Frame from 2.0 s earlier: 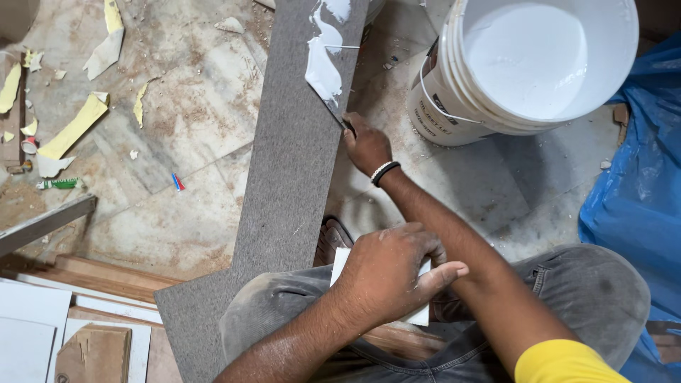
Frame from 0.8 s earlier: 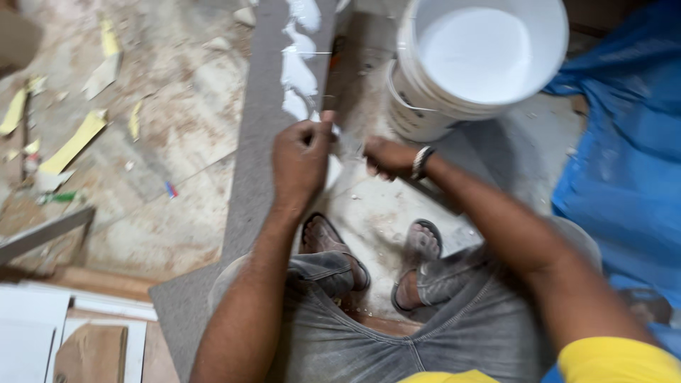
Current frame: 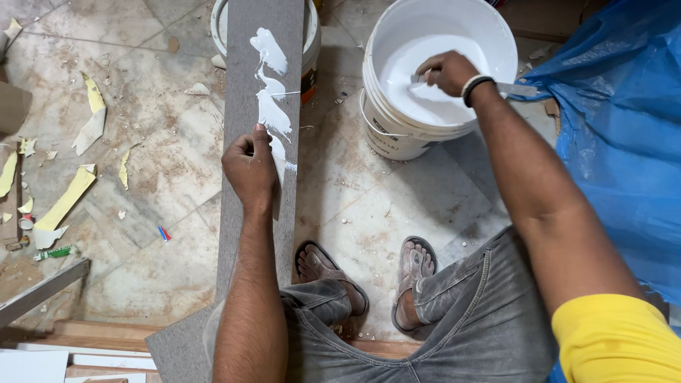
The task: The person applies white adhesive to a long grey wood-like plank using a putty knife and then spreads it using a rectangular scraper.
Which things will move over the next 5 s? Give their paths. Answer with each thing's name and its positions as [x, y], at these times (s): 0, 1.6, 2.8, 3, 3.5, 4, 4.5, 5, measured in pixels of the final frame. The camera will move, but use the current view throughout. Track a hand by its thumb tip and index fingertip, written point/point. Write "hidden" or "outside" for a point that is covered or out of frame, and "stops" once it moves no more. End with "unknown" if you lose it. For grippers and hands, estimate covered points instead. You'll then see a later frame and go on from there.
thin flat strip used as a putty knife: [468, 84] [291, 4] [310, 56] [311, 62] [363, 112] [490, 80] [481, 63] [489, 82]
white rectangular scraper: [277, 181] [278, 208] [278, 208] [277, 207] [269, 214] [278, 200] [281, 201] [288, 201]
left hand: [258, 130]/[270, 147] [269, 152]/[282, 172] [269, 150]/[282, 167] [266, 149]/[280, 165] [259, 149]/[273, 166] [270, 141]/[279, 158] [275, 143]/[283, 158] [282, 149]/[286, 164]
right hand: [422, 77]/[411, 72] [288, 6]/outside [313, 59]/[315, 70] [315, 66]/[322, 62] [380, 110]/[377, 115] [448, 85]/[446, 88] [478, 67]/[476, 59] [494, 64]/[471, 74]

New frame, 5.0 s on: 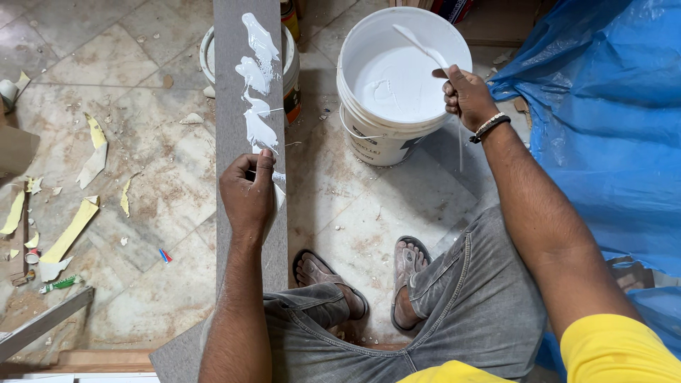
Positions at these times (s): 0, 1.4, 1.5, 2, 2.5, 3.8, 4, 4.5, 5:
thin flat strip used as a putty knife: [451, 83] [301, 199] [299, 198] [290, 209] [296, 203] [424, 72] [486, 62] [424, 84] [450, 73]
white rectangular scraper: [277, 199] [239, 183] [240, 183] [242, 182] [247, 181] [244, 203] [250, 199] [255, 200] [265, 202]
left hand: [267, 152]/[273, 166] [208, 145]/[225, 159] [212, 144]/[228, 160] [214, 144]/[228, 160] [220, 145]/[232, 160] [224, 142]/[238, 156] [232, 143]/[244, 156] [242, 142]/[252, 158] [257, 146]/[263, 160]
right hand: [452, 66]/[436, 78] [301, 202]/[309, 212] [299, 202]/[308, 213] [291, 213]/[301, 204] [297, 203]/[304, 219] [431, 77]/[428, 78] [469, 61]/[464, 56] [408, 85]/[400, 79] [444, 69]/[442, 63]

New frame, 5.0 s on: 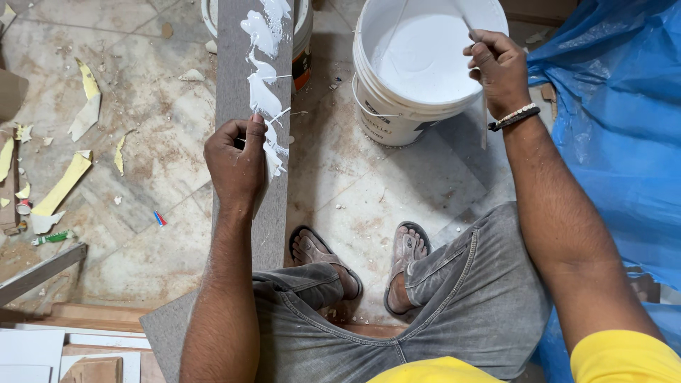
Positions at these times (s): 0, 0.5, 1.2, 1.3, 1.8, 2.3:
thin flat strip used as a putty knife: [478, 53] [479, 64] [478, 68] [478, 68] [474, 73] [461, 75]
left hand: [258, 117]/[264, 133] [266, 121]/[271, 137] [267, 121]/[272, 137] [267, 122]/[272, 138] [267, 122]/[273, 139] [239, 113]/[246, 127]
right hand: [472, 47]/[470, 40] [489, 40]/[462, 46] [490, 33]/[462, 51] [490, 33]/[463, 51] [493, 35]/[452, 51] [473, 35]/[442, 48]

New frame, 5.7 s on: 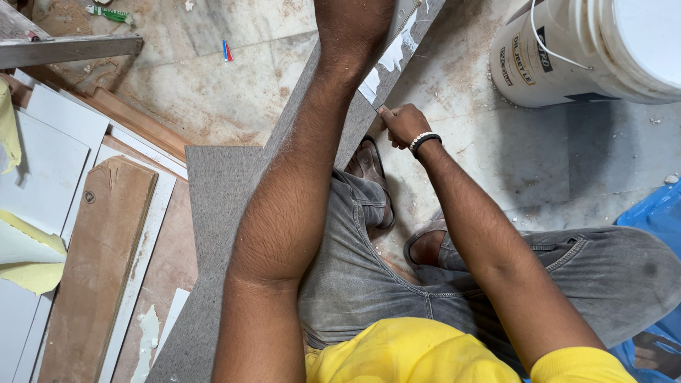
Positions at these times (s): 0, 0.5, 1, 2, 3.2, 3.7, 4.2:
thin flat strip used as a putty knife: [379, 110] [378, 113] [444, 115] outside outside outside outside
white rectangular scraper: hidden hidden hidden [402, 45] [405, 57] stops
right hand: [380, 110]/[384, 132] [379, 114]/[386, 138] [464, 116]/[460, 138] outside outside outside outside

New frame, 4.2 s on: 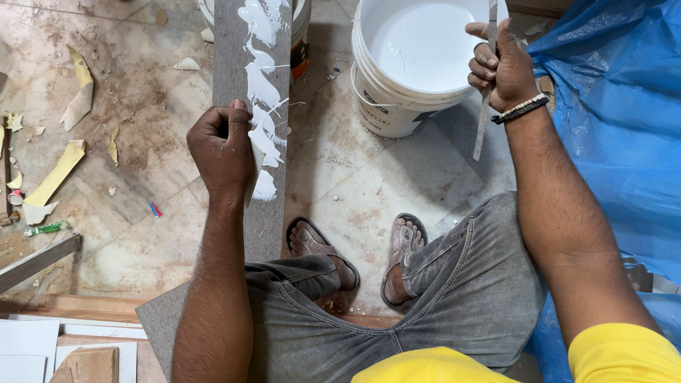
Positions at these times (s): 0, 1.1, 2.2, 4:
thin flat strip used as a putty knife: [491, 62] [491, 57] [451, 75] [293, 200]
white rectangular scraper: [255, 167] [257, 166] hidden [255, 132]
left hand: [240, 101]/[250, 119] [244, 102]/[253, 121] [221, 100]/[235, 117] [229, 107]/[234, 114]
right hand: [513, 23]/[470, 32] [503, 25]/[464, 40] [452, 45]/[434, 58] [294, 201]/[304, 204]

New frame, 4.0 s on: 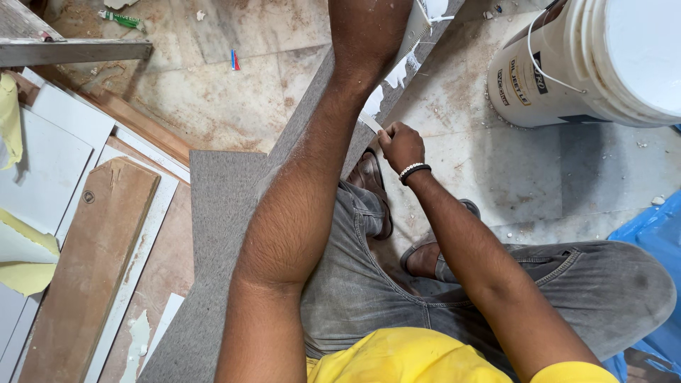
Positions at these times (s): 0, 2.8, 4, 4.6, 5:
thin flat strip used as a putty knife: [378, 129] [442, 126] outside outside outside
white rectangular scraper: [412, 32] [417, 35] [428, 67] [426, 86] [428, 88]
left hand: outside outside outside/[444, 20] [462, 15]/[443, 42] [463, 19]/[444, 45]
right hand: [378, 129]/[385, 139] [453, 137]/[443, 139] outside outside outside

